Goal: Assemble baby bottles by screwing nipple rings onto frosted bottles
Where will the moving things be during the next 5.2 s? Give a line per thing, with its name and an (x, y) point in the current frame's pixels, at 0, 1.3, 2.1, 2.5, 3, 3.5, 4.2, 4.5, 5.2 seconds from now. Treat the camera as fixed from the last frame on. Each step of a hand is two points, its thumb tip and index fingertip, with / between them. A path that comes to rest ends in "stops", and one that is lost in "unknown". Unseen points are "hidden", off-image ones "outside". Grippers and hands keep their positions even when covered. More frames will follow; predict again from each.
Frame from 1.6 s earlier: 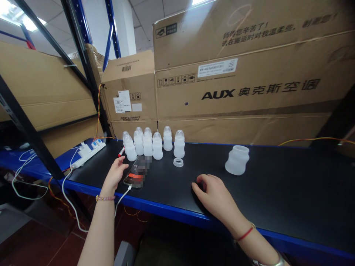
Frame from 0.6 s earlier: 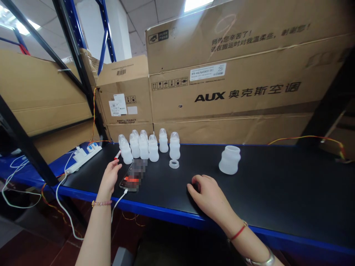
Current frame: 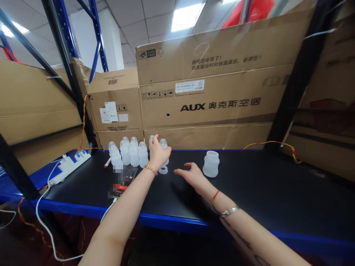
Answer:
frosted baby bottle body: (164, 156) (177, 167) (184, 166) (181, 168) (179, 169) (181, 169) (182, 170) (180, 169) (182, 167)
clear dome bottle cap: (163, 143) (173, 147) (165, 149) (162, 156) hidden hidden hidden (160, 160) (160, 160)
translucent screw ring: (164, 147) (175, 153) (183, 152) (180, 154) (177, 156) (179, 155) (179, 155) (178, 156) (180, 155)
clear silicone nipple: hidden hidden (183, 145) (178, 147) (176, 149) (177, 147) stops
left hand: (167, 147)/(158, 135) (182, 146)/(178, 148) (174, 152)/(167, 150) (168, 162)/(163, 155) (173, 144)/(176, 142) (182, 150)/(185, 149) (187, 153)/(184, 152) (187, 153)/(182, 154) (189, 155)/(186, 152)
right hand: (175, 170)/(184, 165) (169, 171)/(172, 163) (175, 169)/(179, 162) (173, 171)/(176, 164) (172, 172)/(175, 165) (172, 172)/(175, 164) (175, 173)/(175, 167) (174, 174)/(176, 167) (174, 170)/(177, 164)

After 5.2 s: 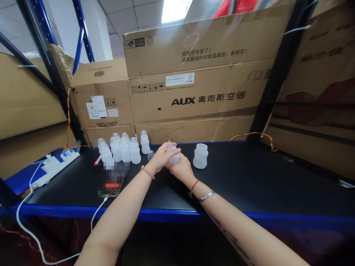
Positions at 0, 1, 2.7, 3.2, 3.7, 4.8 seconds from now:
frosted baby bottle body: (174, 160) (176, 160) (184, 155) stops
translucent screw ring: (171, 149) (174, 151) (181, 147) (167, 155) (168, 166) (169, 167)
clear silicone nipple: (170, 142) hidden hidden hidden (168, 162) (168, 165)
left hand: (180, 149)/(177, 146) (185, 154)/(177, 147) (190, 152)/(181, 145) (171, 149)/(171, 151) (170, 160)/(173, 159) (172, 163)/(171, 163)
right hand: (166, 164)/(168, 158) (169, 163)/(172, 161) (184, 176)/(187, 179) (182, 165)/(184, 167) (172, 161)/(173, 166) (171, 163)/(173, 164)

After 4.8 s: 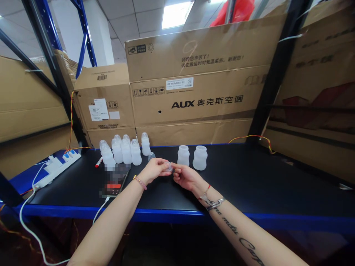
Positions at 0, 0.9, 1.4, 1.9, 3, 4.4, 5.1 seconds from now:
left hand: (172, 164)/(171, 164) (167, 170)/(169, 168) (168, 173)/(174, 167) (166, 166)/(164, 170) (171, 166)/(169, 168) (166, 159)/(167, 156) (168, 159)/(168, 162)
right hand: (171, 164)/(173, 165) (162, 167)/(171, 175) (165, 164)/(167, 168) (166, 163)/(171, 168) (172, 161)/(182, 169) (172, 159)/(170, 169) (168, 162)/(172, 168)

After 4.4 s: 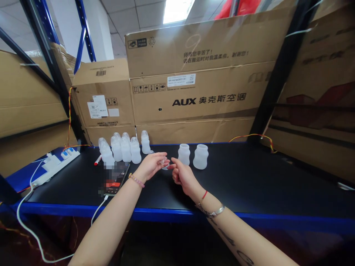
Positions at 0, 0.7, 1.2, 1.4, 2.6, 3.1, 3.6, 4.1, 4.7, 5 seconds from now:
clear silicone nipple: (165, 163) (165, 162) (166, 164) (169, 163) (166, 159) (165, 158) (154, 151) hidden hidden hidden
left hand: (166, 157)/(167, 154) (168, 157)/(168, 161) (168, 162)/(168, 165) (169, 165)/(170, 165) (165, 157)/(166, 158) (166, 161)/(167, 156) (155, 151)/(157, 153) (146, 167)/(148, 164) (149, 164)/(150, 158) (153, 153)/(150, 148)
right hand: (171, 158)/(170, 167) (168, 161)/(172, 167) (167, 164)/(173, 170) (170, 163)/(177, 169) (166, 160)/(172, 166) (169, 159)/(176, 164) (172, 163)/(174, 166) (172, 167)/(172, 170) stops

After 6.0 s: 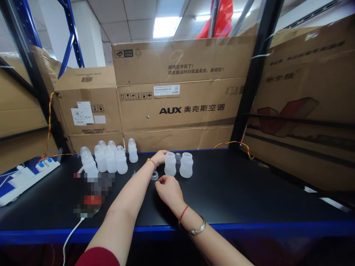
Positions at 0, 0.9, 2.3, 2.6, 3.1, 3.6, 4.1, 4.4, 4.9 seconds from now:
frosted baby bottle body: (133, 154) (133, 154) (155, 175) (158, 178) (156, 181) (156, 181) (154, 181) (156, 181) (159, 180)
clear dome bottle cap: (131, 142) (131, 142) (156, 153) (158, 157) (156, 157) (155, 156) (149, 153) (138, 151) (141, 156)
screw ring with clear nipple: (132, 146) (132, 146) (156, 160) (159, 163) (157, 164) (157, 165) (155, 165) (156, 164) (158, 163)
left hand: (175, 159)/(172, 156) (177, 172)/(176, 168) (162, 165)/(159, 156) (165, 163)/(162, 162) (167, 163)/(156, 161) (164, 158)/(162, 155) (158, 147)/(154, 149) (144, 148)/(140, 145) (145, 162)/(142, 154)
right hand: (159, 183)/(156, 185) (158, 185)/(156, 187) (152, 171)/(163, 162) (151, 176)/(155, 167) (147, 178)/(150, 169) (150, 179)/(152, 173) (148, 182)/(151, 175) (149, 180)/(152, 172) (151, 179)/(154, 171)

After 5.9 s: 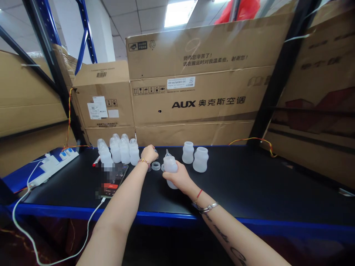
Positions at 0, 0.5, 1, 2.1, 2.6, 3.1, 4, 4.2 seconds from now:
frosted baby bottle body: (171, 174) (171, 174) (173, 173) (172, 172) (174, 171) (180, 170) (191, 168) (191, 169)
screw ring with clear nipple: (169, 158) (169, 159) (172, 157) (169, 157) (172, 156) (178, 156) (192, 154) (192, 154)
left hand: (157, 158)/(156, 150) (166, 146)/(169, 147) (176, 159)/(177, 155) (179, 160)/(177, 155) (184, 164)/(178, 156) (185, 167)/(184, 154) (198, 160)/(196, 153) (202, 161)/(195, 154)

